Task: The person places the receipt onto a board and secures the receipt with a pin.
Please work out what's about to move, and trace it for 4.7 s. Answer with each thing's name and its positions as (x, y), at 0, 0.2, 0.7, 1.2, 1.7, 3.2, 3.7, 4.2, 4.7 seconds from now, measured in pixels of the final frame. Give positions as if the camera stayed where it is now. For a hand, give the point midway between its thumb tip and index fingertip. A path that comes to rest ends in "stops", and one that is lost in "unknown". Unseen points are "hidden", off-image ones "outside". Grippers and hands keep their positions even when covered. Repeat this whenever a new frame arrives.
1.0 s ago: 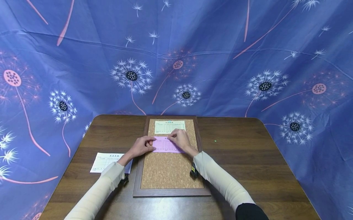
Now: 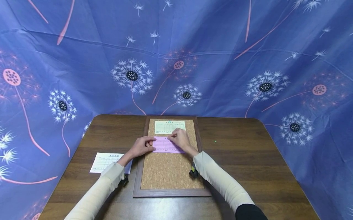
left hand: (158, 146) (158, 146) (158, 146) (158, 146) (158, 146) (139, 158) (105, 167) (93, 170) (99, 167)
right hand: (171, 138) (171, 138) (172, 138) (171, 138) (172, 138) (195, 154) (203, 158) (202, 160) (202, 161)

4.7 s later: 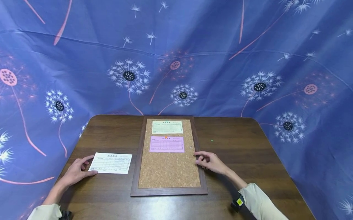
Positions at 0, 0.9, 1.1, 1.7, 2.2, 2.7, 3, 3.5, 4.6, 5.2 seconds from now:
white receipt: (110, 163) (112, 166) (110, 165) (110, 166) (109, 165) (111, 164) (111, 167) (108, 157) (127, 144) (145, 146)
left hand: (96, 167) (99, 165) (97, 165) (95, 162) (96, 166) (96, 166) (96, 166) (94, 156) (112, 146) (129, 146)
right hand: (198, 160) (199, 161) (199, 161) (199, 161) (199, 162) (199, 162) (200, 162) (199, 161) (189, 163) (179, 159)

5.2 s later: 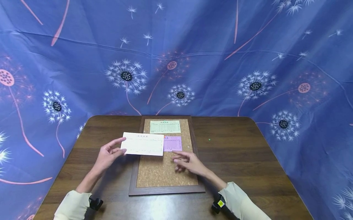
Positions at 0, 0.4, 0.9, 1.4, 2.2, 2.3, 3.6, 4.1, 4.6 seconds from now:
white receipt: (142, 144) (148, 146) (154, 151) (161, 157) (165, 165) stops
left hand: (127, 146) (134, 147) (139, 152) (148, 160) (152, 167) stops
right hand: (177, 157) (171, 154) (174, 153) (182, 154) (183, 165) (183, 165) (185, 167) (206, 143) (214, 140)

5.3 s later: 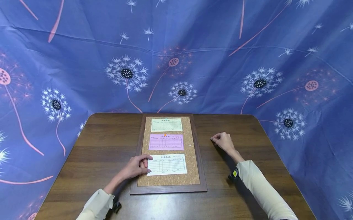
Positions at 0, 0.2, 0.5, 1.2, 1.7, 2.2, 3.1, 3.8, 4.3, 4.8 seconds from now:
green push pin: (211, 139) (206, 140) (194, 143) (166, 163) stops
right hand: (215, 139) (210, 141) (198, 143) (168, 163) stops

